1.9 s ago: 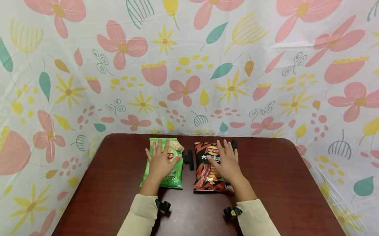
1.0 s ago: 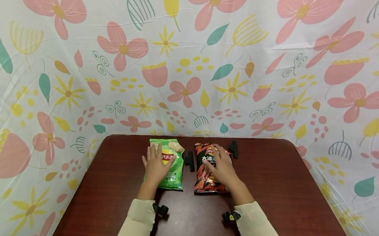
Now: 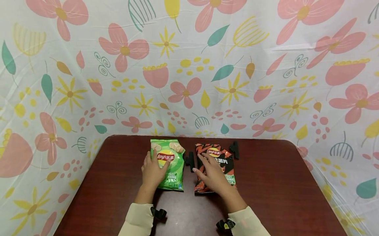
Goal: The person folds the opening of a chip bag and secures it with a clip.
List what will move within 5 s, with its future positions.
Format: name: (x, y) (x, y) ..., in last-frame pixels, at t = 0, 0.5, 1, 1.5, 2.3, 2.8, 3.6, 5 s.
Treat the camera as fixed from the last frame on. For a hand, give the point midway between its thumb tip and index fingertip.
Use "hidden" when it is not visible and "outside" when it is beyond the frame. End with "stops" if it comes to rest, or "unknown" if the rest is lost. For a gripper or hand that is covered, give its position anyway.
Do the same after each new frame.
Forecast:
right hand: (202, 161) (194, 166) (190, 171) (186, 173) (184, 174) unknown

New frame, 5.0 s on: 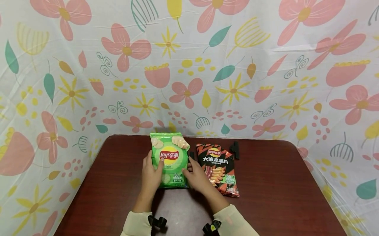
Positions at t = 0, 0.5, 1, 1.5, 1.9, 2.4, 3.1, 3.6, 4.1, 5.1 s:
left hand: (163, 154) (163, 154) (164, 154) (164, 153) (165, 153) (163, 151) (163, 142) (174, 139) (180, 137) (188, 139)

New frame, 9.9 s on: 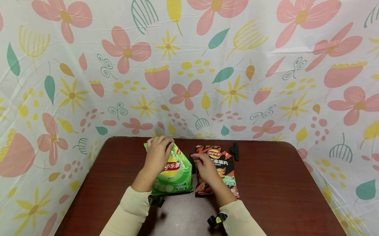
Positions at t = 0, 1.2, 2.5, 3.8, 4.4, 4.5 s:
right hand: (200, 157) (194, 164) (192, 163) (195, 158) (197, 155) (198, 154)

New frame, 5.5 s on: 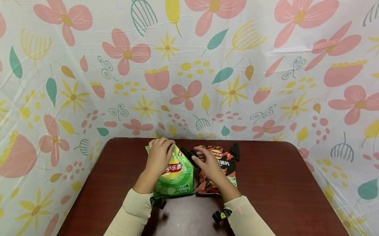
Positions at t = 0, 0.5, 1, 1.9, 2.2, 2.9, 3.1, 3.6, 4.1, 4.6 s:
left hand: (182, 144) (182, 145) (183, 145) (183, 146) (183, 146) (184, 146) (184, 146) (184, 146) (182, 144) (173, 140)

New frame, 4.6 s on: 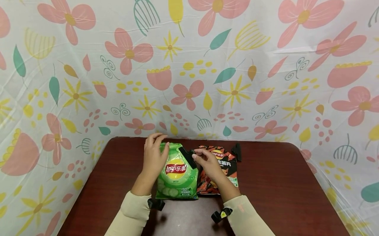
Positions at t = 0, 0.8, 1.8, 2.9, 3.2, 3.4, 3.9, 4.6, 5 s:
black bag clip: (188, 157) (191, 156) (193, 156) (186, 153) (183, 152) stops
left hand: (174, 140) (164, 144) (173, 161) (168, 161) (164, 161) stops
right hand: (199, 153) (202, 152) (203, 151) (198, 158) (195, 162) (193, 164) (189, 170) (188, 172) unknown

